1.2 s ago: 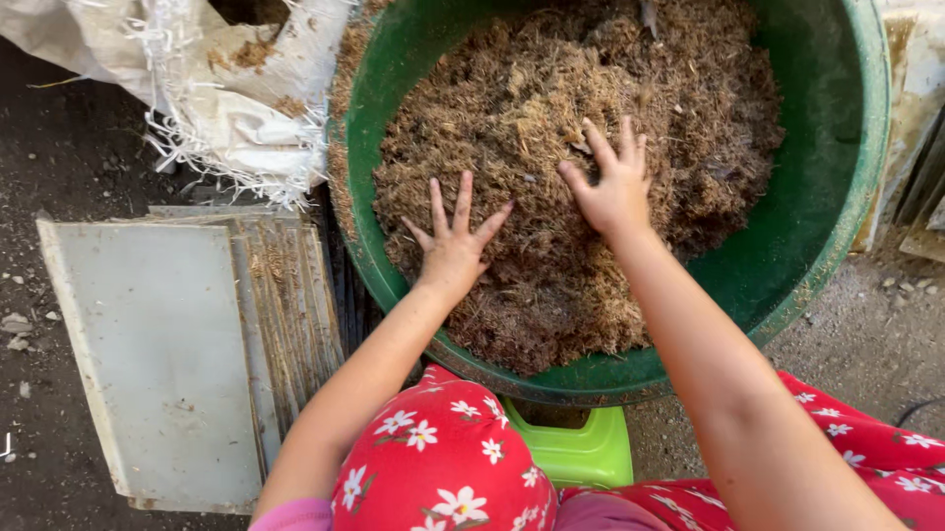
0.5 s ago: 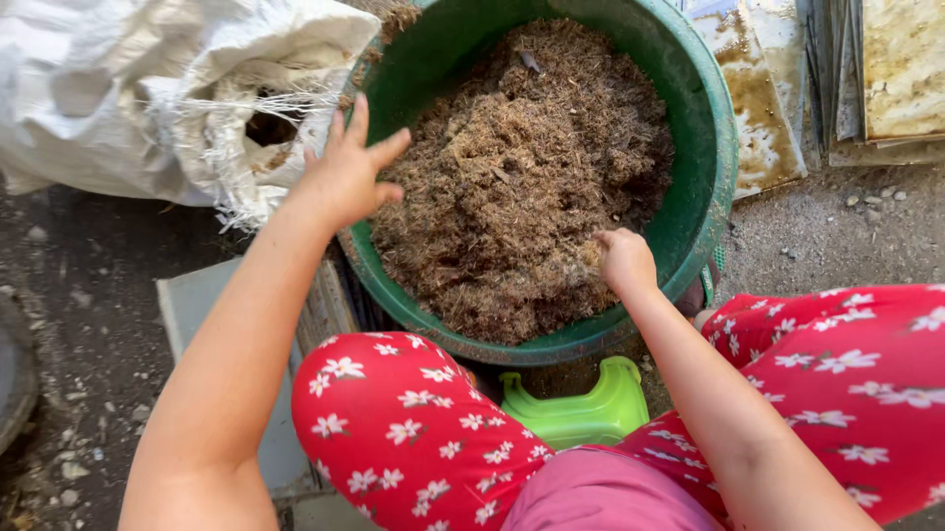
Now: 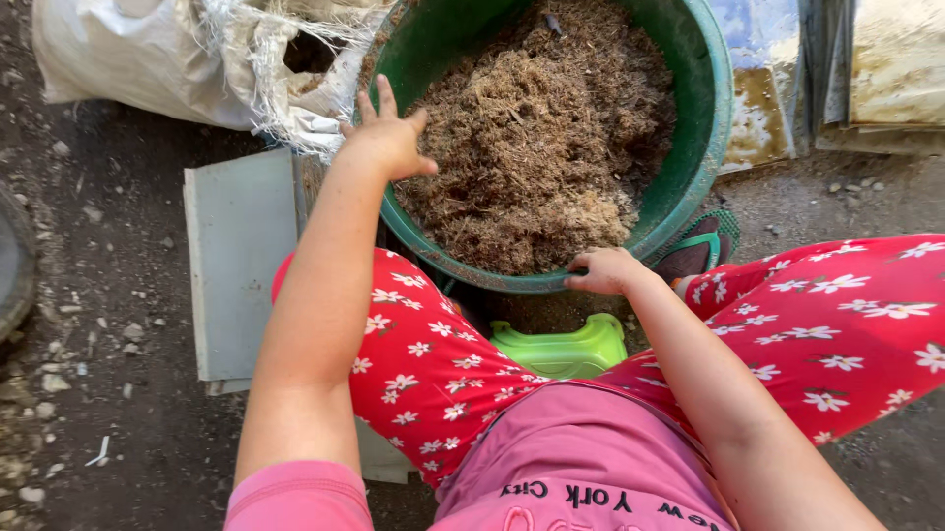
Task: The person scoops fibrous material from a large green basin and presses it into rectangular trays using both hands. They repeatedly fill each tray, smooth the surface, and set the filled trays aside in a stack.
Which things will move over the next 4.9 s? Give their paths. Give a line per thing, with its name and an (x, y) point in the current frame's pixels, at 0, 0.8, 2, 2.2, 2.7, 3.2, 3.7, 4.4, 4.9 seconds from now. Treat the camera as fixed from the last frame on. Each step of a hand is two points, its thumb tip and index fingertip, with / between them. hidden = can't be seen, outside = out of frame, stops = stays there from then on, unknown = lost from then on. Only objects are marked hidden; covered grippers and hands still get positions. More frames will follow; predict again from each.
stained rectangular metal tray sheet: (750, 96) (750, 96) (750, 96) (750, 96) (737, 86) (735, 97) (741, 83) (802, 18) (646, 20)
left hand: (438, 164)/(430, 97) (451, 147)/(448, 88) (458, 143)/(459, 86) (458, 144)/(459, 90) (448, 156)/(453, 109) (446, 155)/(450, 108) (458, 144)/(461, 91) (455, 108)/(439, 56) (370, 97)/(348, 59)
right hand: (573, 285)/(573, 268) (608, 249)/(594, 233) (742, 165)/(735, 165) (762, 161)/(757, 162) (799, 169)/(789, 166) (802, 171)/(790, 173) (810, 145)/(799, 155) (881, 11)/(874, 30) outside

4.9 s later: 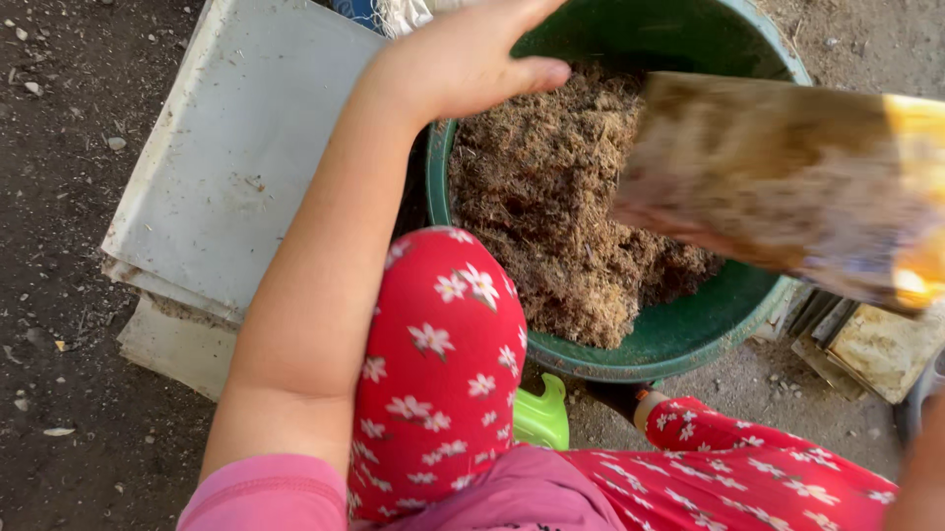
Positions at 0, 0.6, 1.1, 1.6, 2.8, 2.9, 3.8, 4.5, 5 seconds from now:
stained rectangular metal tray sheet: (790, 180) (596, 162) (586, 158) (582, 172) (589, 182) (589, 184) (593, 179) (589, 172) (587, 172)
handful of brown fibrous material: hidden hidden (592, 322) (596, 247) (519, 186) (535, 153) (574, 233) (619, 297) (588, 299)
left hand: (554, 82)/(552, 10) (469, 186)/(474, 187) (513, 211)/(510, 190) (506, 229)/(504, 197) (498, 246)/(485, 216) (498, 251)/(478, 222) (501, 231)/(483, 211) (505, 231)/(496, 204) (507, 248)/(505, 232)
right hand: (874, 165)/(872, 167) (623, 320)/(647, 308) (562, 339)/(610, 308) (581, 290)/(616, 246) (490, 192)/(491, 183) (511, 160)/(510, 151) (560, 241)/(564, 200) (606, 292)/(644, 274) (566, 305)/(603, 283)

